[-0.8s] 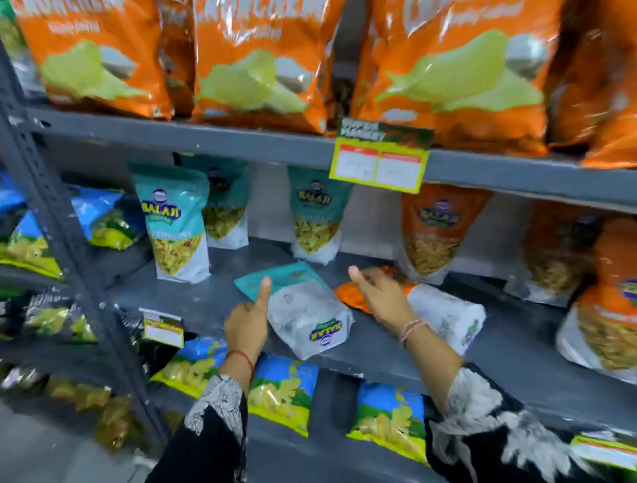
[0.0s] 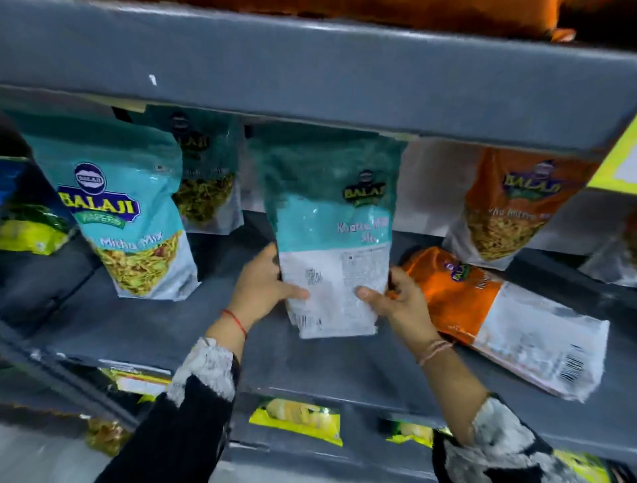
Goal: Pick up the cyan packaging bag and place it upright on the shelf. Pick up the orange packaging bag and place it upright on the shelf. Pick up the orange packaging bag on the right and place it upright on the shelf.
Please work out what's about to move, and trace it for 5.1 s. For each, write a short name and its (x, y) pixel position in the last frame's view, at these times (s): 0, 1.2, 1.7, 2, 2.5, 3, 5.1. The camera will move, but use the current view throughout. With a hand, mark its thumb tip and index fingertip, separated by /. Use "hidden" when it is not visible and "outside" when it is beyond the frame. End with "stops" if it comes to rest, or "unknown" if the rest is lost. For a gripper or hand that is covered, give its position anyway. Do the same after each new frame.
cyan Balaji snack bag: (330, 231) (331, 220) (317, 228) stops
orange Balaji snack bag: (498, 319) (498, 319) (498, 319) (500, 321) (535, 241) (563, 260) (620, 334)
left hand: (313, 301)/(299, 254) (318, 315)/(300, 271) (481, 360)/(479, 370) (561, 372)/(523, 343) (508, 322)/(503, 289) (570, 354)/(559, 341) outside
right hand: (357, 292)/(362, 276) (340, 312)/(353, 284) (582, 271)/(579, 241) (560, 327)/(534, 322) (548, 313)/(566, 292) (541, 347)/(555, 320) outside

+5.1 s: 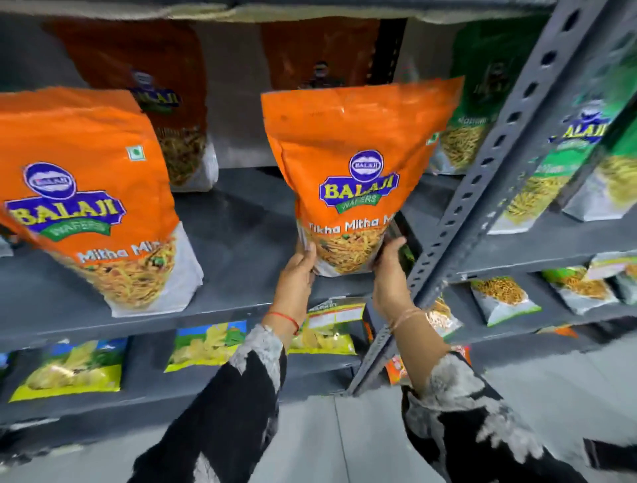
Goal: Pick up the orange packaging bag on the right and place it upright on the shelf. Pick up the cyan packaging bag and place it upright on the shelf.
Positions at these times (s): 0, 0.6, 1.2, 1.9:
orange Balaji snack bag: (353, 181) (357, 199) hidden hidden
left hand: (315, 244)/(324, 233) (211, 307)/(213, 304) outside outside
right hand: (393, 232)/(372, 228) (233, 358)/(256, 314) outside outside

